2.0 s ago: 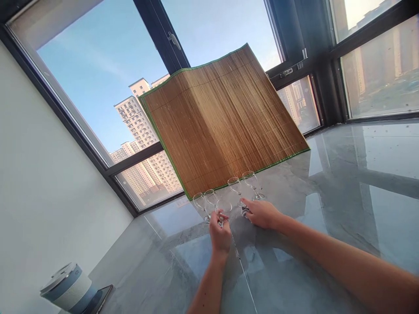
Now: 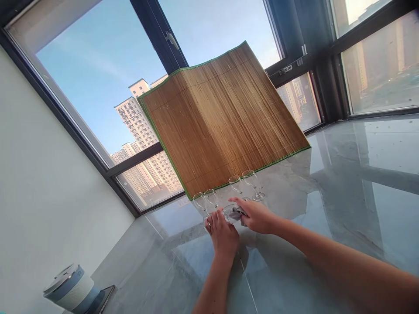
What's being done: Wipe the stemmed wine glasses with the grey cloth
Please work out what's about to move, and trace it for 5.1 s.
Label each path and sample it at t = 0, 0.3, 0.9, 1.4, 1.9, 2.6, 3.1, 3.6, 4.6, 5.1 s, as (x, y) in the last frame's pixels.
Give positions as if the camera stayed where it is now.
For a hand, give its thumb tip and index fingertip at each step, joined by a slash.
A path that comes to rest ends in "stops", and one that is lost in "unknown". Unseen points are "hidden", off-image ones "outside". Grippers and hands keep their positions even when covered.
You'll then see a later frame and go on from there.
grey cloth: (238, 213) (240, 217) (249, 196) (247, 199) (239, 244) (241, 228) (249, 215) (235, 220) (237, 214) (240, 206)
clear stemmed wine glass: (221, 215) (222, 216) (218, 209) (224, 208) (225, 213) (247, 194) (253, 189) (257, 193) stops
clear stemmed wine glass: (200, 204) (200, 204) (200, 204) (200, 204) (200, 204) (199, 211) (200, 209) (208, 214) (219, 212) (223, 207)
left hand: (225, 225)/(223, 210) (227, 226)/(226, 210) (224, 219)/(218, 208) (234, 221)/(227, 207) (206, 217)/(196, 210) (207, 218)/(199, 212) (207, 215)/(198, 209) (209, 216)/(204, 204) (218, 221)/(222, 203) (225, 215)/(223, 208)
right hand: (244, 217)/(229, 201) (244, 216)/(227, 200) (247, 195)/(243, 177) (249, 203)/(237, 185) (247, 242)/(222, 229) (247, 227)/(243, 225) (256, 216)/(253, 213) (242, 222)/(226, 205) (241, 216)/(230, 202) (237, 201)/(236, 190)

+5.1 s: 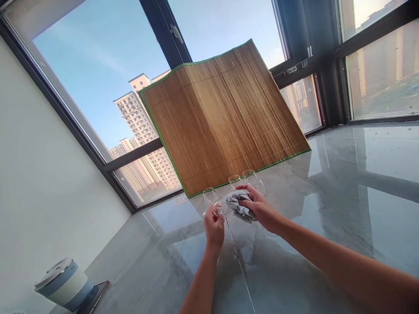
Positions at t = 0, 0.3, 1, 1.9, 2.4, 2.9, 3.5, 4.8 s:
grey cloth: (241, 205) (238, 210) (243, 198) (237, 242) (239, 232) (244, 222) (239, 219) (240, 206)
clear stemmed wine glass: (223, 206) (220, 209) (226, 210) (227, 216) (232, 205) (242, 198) stops
clear stemmed wine glass: (210, 197) (210, 197) (210, 197) (210, 197) (210, 197) (208, 206) (208, 207) (221, 207)
left hand: (224, 214)/(223, 206) (219, 216)/(220, 205) (233, 218)/(230, 206) (213, 219)/(207, 208) (222, 215)/(216, 204) (220, 215)/(213, 207) (218, 214)/(213, 209) (222, 215)/(220, 204)
right hand: (238, 199)/(237, 189) (238, 207)/(234, 195) (245, 198)/(242, 187) (244, 237)/(223, 224) (245, 229)/(232, 222) (247, 218)/(240, 212) (245, 218)/(233, 209) (242, 208)/(235, 195)

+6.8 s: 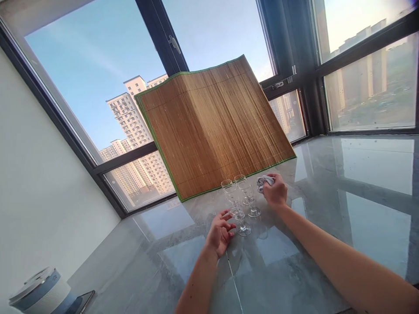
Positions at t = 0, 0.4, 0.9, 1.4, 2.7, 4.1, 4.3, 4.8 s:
grey cloth: (264, 183) (264, 183) (261, 184) (260, 184) (259, 184) hidden (272, 191) (272, 191)
clear stemmed wine glass: (234, 201) (234, 201) (234, 201) (234, 201) (222, 204) (184, 214) stops
clear stemmed wine glass: (238, 215) (238, 215) (238, 215) (237, 213) (221, 215) (179, 223) stops
clear stemmed wine glass: (228, 191) (228, 191) (228, 191) (228, 191) (219, 195) (182, 206) stops
left hand: (231, 228)/(230, 211) (238, 223)/(234, 212) (249, 239)/(241, 213) (251, 231)/(247, 208) (234, 227)/(236, 212) (194, 234)/(198, 219) stops
right hand: (267, 183)/(267, 176) (266, 183)/(266, 177) (264, 183)/(263, 178) (263, 183)/(262, 178) (263, 184)/(261, 179) (264, 175)/(259, 170) (266, 174)/(250, 176) (255, 178)/(240, 183)

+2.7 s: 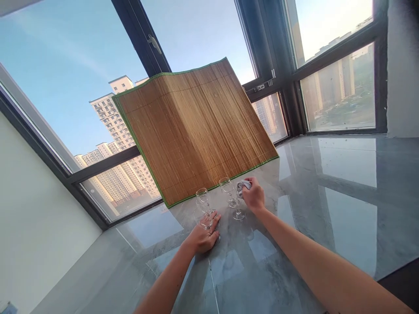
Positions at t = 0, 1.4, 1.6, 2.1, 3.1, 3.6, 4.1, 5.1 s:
grey cloth: (244, 187) hidden (256, 193) (256, 193) (256, 193) (256, 193) (256, 193) (259, 189)
clear stemmed wine glass: (233, 200) (233, 200) (233, 200) (232, 200) hidden hidden (184, 223) (184, 223)
clear stemmed wine glass: (206, 209) (169, 223) (169, 223) (169, 223) (172, 224) stops
clear stemmed wine glass: (206, 221) (163, 232) (164, 233) (164, 232) (169, 234) (170, 234) (172, 236) (176, 239)
clear stemmed wine glass: (204, 200) (167, 214) (167, 214) (167, 214) stops
clear stemmed wine glass: (227, 189) (227, 189) (227, 189) (225, 190) hidden hidden (181, 211) (180, 213)
left hand: (218, 233)/(221, 216) (179, 243)/(184, 227) (179, 244)/(183, 227) (179, 243)/(184, 227) (181, 245)/(185, 228) (181, 246)/(185, 229) (181, 247)/(185, 229) (182, 250)/(184, 234)
right hand: (246, 186)/(244, 181) (246, 178)/(242, 172) (248, 176)/(234, 178) (238, 181)/(225, 186) unknown

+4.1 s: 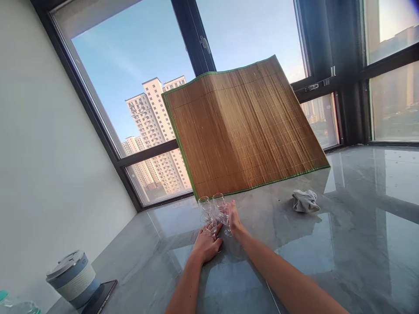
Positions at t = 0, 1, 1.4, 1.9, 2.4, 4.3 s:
grey cloth: (305, 201) (311, 198) (295, 198) (295, 199) (295, 198) hidden
left hand: (220, 240)/(222, 224) (223, 243)/(222, 228) (221, 257)/(216, 233) (132, 286)/(126, 276) outside unknown
right hand: (233, 198)/(219, 202) (292, 201)/(292, 192) (285, 205)/(281, 197) (282, 205)/(280, 199) stops

